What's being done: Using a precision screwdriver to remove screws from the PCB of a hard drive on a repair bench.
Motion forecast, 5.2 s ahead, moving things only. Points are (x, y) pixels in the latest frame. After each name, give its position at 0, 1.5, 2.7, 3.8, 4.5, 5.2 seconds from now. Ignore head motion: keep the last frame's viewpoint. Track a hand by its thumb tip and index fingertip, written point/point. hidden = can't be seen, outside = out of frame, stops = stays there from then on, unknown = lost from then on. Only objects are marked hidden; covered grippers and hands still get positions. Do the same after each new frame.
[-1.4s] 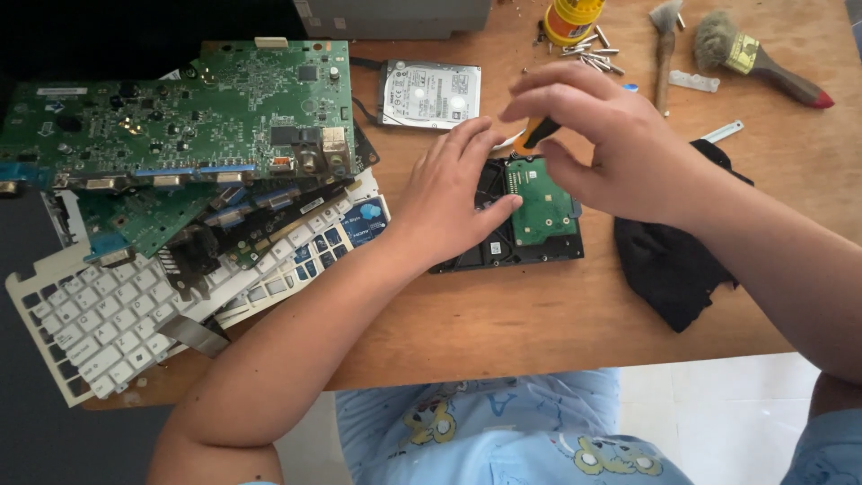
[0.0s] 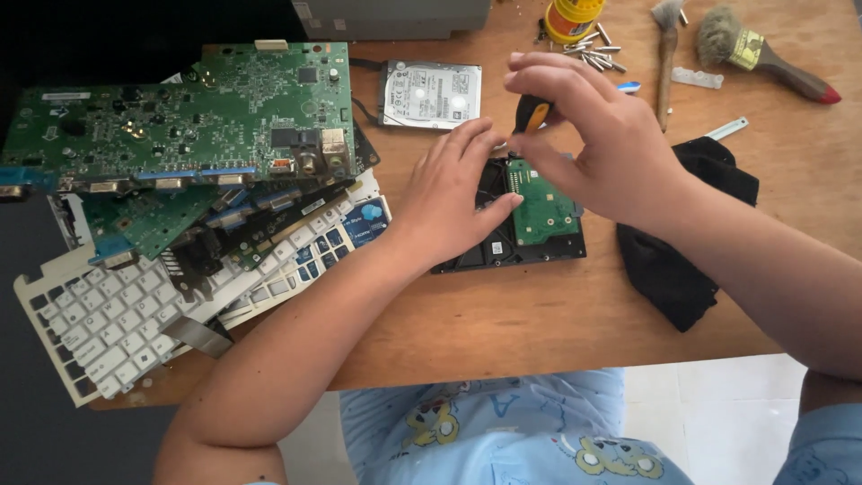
black and orange precision screwdriver: (531, 115) (654, 105) (707, 101) (701, 103) (679, 101) (575, 206)
left hand: (517, 196)/(501, 136) (496, 159)/(509, 146) (600, 119)/(596, 123) (616, 120)/(607, 118) (526, 189)/(538, 171) (506, 213)/(520, 192)
right hand: (515, 134)/(512, 86) (668, 93)/(662, 43) (734, 86)/(729, 47) (724, 87)/(723, 45) (695, 75)/(722, 49) (565, 239)/(601, 164)

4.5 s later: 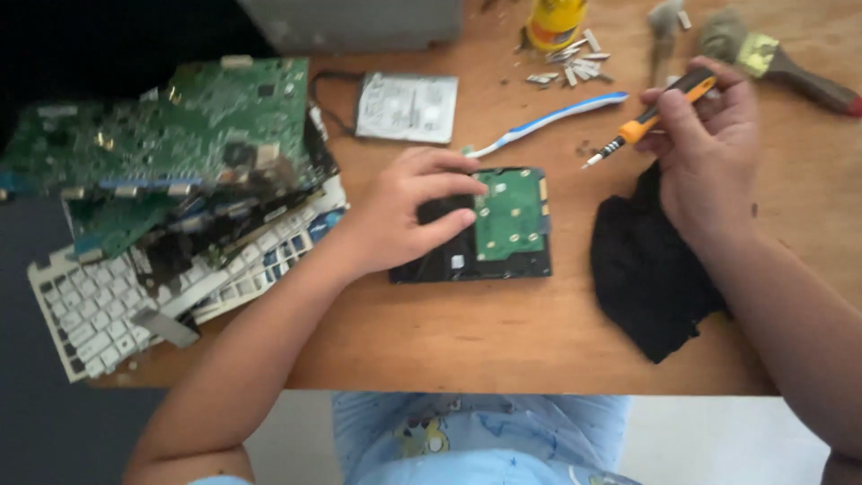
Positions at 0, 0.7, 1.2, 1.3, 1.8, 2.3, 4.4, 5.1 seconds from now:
black and orange precision screwdriver: (649, 119) (509, 231) (499, 236) (499, 232) (478, 217) (493, 213) hidden (688, 78)
left hand: (469, 210)/(483, 191) (457, 231)/(471, 210) (456, 229)/(470, 210) (456, 227)/(470, 209) (475, 252)/(490, 207) (477, 250)/(498, 210) (469, 205)/(468, 208) (592, 122)/(592, 129)
right hand: (664, 92)/(696, 63) (506, 263)/(526, 191) (498, 267)/(509, 197) (508, 259)/(516, 191) (492, 268)/(486, 201) (491, 233)/(494, 170) unknown

